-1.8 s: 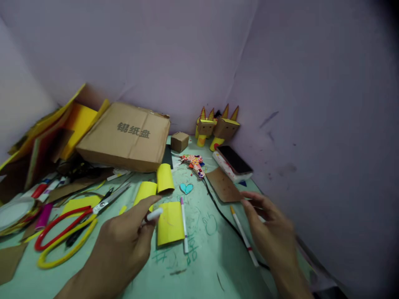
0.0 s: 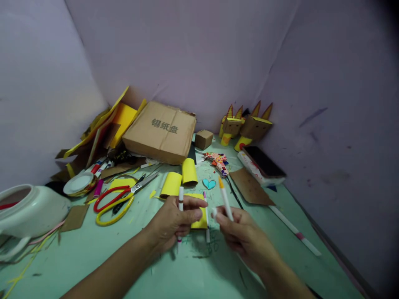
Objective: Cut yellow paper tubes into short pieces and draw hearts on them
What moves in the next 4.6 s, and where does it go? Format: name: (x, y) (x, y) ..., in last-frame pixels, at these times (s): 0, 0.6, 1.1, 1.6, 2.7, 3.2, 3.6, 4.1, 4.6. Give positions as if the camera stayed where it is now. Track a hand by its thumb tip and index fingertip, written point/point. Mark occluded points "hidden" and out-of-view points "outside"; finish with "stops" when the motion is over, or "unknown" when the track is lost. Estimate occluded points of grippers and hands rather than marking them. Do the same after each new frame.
white marker with orange tip: (226, 202) (204, 202) (208, 202) (204, 206) (199, 208) (199, 210) (298, 196) (288, 205) (288, 205)
white marker with magenta tip and brown band: (180, 213) (160, 202) (163, 192) (160, 189) (164, 201) (169, 212) (169, 206) (190, 234) (191, 221)
small white marker cap: (214, 213) (174, 185) (182, 191) (179, 190) (183, 193) (187, 202) (287, 183) (279, 188) (279, 188)
small white marker cap: (177, 241) (167, 227) hidden hidden hidden (172, 237) (175, 232) (204, 267) (203, 250)
left hand: (209, 212)/(205, 208) (180, 182)/(177, 187) (187, 193)/(185, 195) (184, 192)/(186, 194) (189, 192)/(188, 196) (192, 194)/(188, 204) (176, 181)/(185, 185) (184, 193)/(200, 203) (194, 198)/(192, 203)
right hand: (215, 213)/(216, 223) (209, 209)/(201, 214) (215, 210)/(204, 206) (212, 215)/(203, 207) (204, 214)/(199, 223) (202, 215)/(198, 227) (313, 212)/(297, 204) (206, 239)/(186, 255) (200, 226)/(182, 243)

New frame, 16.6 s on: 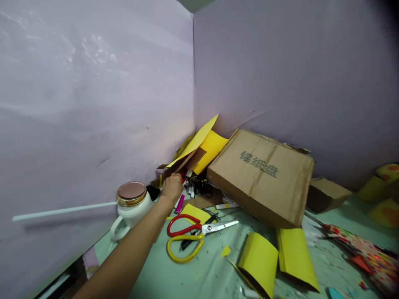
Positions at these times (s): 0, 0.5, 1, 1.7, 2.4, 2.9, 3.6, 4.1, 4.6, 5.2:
left hand: (184, 183)/(181, 177) (245, 232)/(248, 230) outside/(289, 289) outside outside outside outside outside outside/(287, 298) outside

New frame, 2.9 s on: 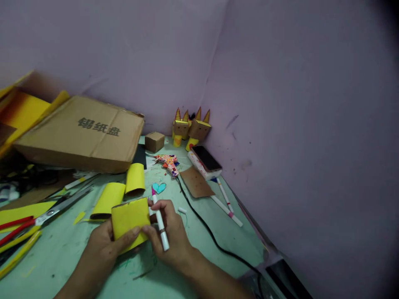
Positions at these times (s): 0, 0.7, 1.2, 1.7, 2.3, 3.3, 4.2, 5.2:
white marker with magenta tip and brown band: (160, 222) (165, 218) (197, 202) (206, 200) (174, 212) (173, 224) (170, 224) (174, 236)
wide flattened yellow paper tube: (132, 223) (134, 232) (117, 216) (108, 213) (118, 220) (109, 220) stops
small white marker cap: (182, 211) (182, 211) (182, 211) (182, 211) hidden (147, 236) (129, 243) (129, 245)
left hand: (145, 226)/(137, 221) (148, 231)/(147, 226) (133, 220)/(127, 214) (123, 214)/(115, 209) (132, 218)/(129, 215) (125, 250)/(134, 234) (132, 239)/(131, 243) (131, 243)/(137, 251)
right hand: (143, 232)/(152, 212) (147, 227)/(157, 212) (183, 194)/(189, 192) (194, 196)/(188, 191) (179, 214)/(164, 208) (149, 236)/(157, 225) (166, 215)/(157, 223) (162, 224)/(155, 242)

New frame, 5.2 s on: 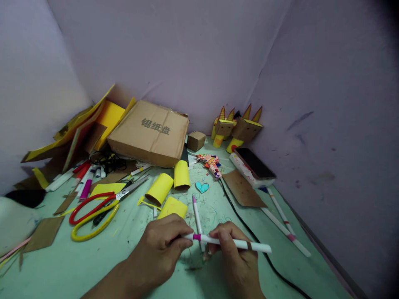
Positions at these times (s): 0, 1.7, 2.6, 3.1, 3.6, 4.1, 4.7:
white marker with magenta tip and brown band: (232, 243) (189, 213) (153, 226) (229, 201) (211, 204) (216, 203) (216, 216)
white marker with light pink tip: (198, 220) (198, 220) (198, 220) (198, 220) (202, 204) (199, 200) (191, 208)
wide flattened yellow paper tube: (173, 209) (123, 180) (122, 188) (173, 227) (178, 217) stops
small white marker cap: (188, 237) (152, 216) (188, 202) (207, 195) (188, 201) (166, 189) (171, 202)
left hand: (188, 235)/(194, 244) (122, 180)/(119, 175) (123, 182)/(119, 179) (169, 215)/(167, 206) (189, 201)/(188, 205) (168, 191)/(172, 195) (171, 201)/(178, 204)
right hand: (220, 226)/(210, 241) (178, 210)/(171, 206) (157, 229)/(148, 223) (209, 197)/(220, 195) (199, 207)/(204, 201) (205, 206)/(208, 203) (203, 212)/(207, 216)

